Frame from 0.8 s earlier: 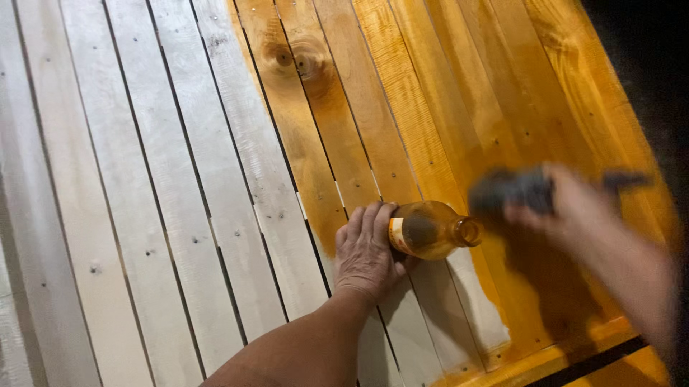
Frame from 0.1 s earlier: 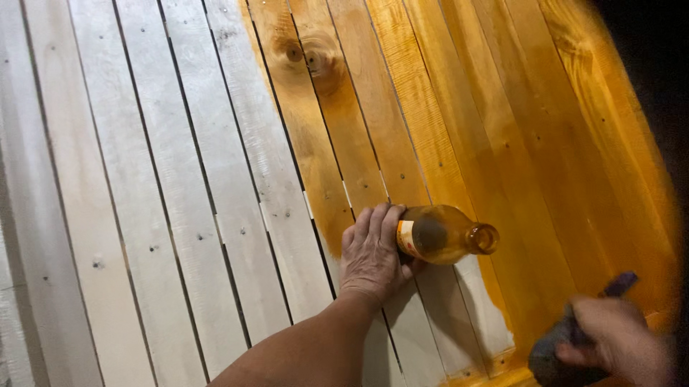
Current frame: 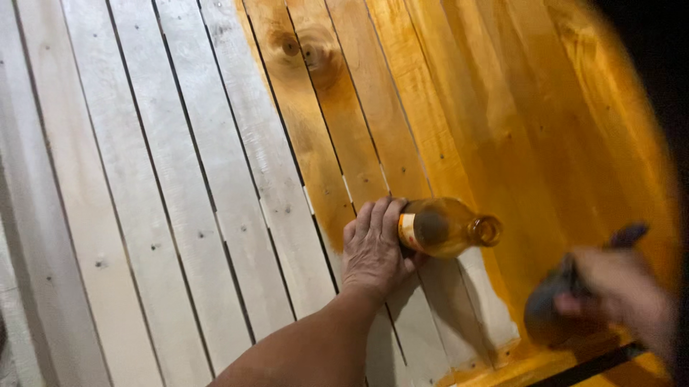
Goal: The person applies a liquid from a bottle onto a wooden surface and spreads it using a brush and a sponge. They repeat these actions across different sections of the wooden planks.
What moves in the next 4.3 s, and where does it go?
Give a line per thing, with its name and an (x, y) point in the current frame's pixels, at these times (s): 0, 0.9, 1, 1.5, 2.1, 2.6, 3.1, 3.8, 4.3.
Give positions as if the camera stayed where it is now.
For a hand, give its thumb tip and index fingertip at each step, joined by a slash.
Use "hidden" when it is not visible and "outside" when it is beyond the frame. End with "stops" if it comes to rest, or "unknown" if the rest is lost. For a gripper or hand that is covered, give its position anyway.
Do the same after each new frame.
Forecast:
amber glass bottle: (446, 228) (433, 228) (433, 230) (444, 231) (440, 227) (438, 226) (433, 227) (430, 227) (437, 214)
paintbrush wrapped with gray sponge: (566, 292) (508, 166) (518, 197) (539, 333) (528, 229) (522, 179) (552, 217) (616, 187) (565, 264)
left hand: (424, 257)/(401, 198) (420, 260)/(396, 201) (418, 263)/(398, 204) (424, 261)/(399, 200) (424, 259)/(398, 199) (420, 259)/(394, 198) (416, 258)/(394, 198) (416, 262)/(393, 201) (437, 254)/(406, 179)
right hand: (577, 261)/(577, 276) (531, 142)/(525, 154) (540, 174)/(525, 184) (542, 296)/(547, 308) (541, 203)/(528, 221) (523, 152)/(518, 168) (580, 198)/(558, 210) (549, 174)/(547, 175) (586, 248)/(572, 248)

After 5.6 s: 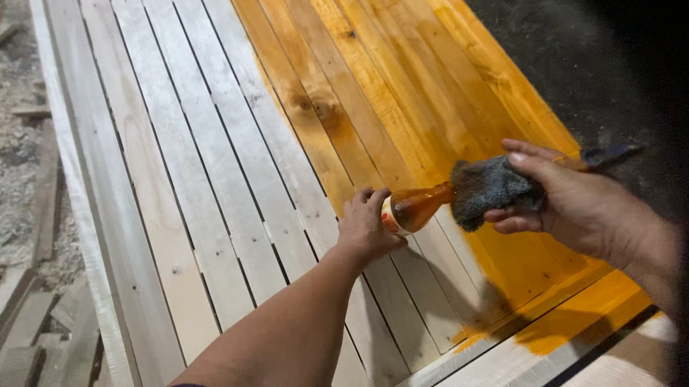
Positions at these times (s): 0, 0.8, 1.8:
amber glass bottle: (412, 209) (385, 228) (393, 228)
paintbrush wrapped with gray sponge: (510, 185) (493, 288) (479, 241)
left hand: (402, 247)/(388, 191) (386, 255)/(361, 211) (387, 256)/(363, 210)
right hand: (516, 156)/(501, 161) (476, 266)/(497, 268) (469, 228)/(489, 234)

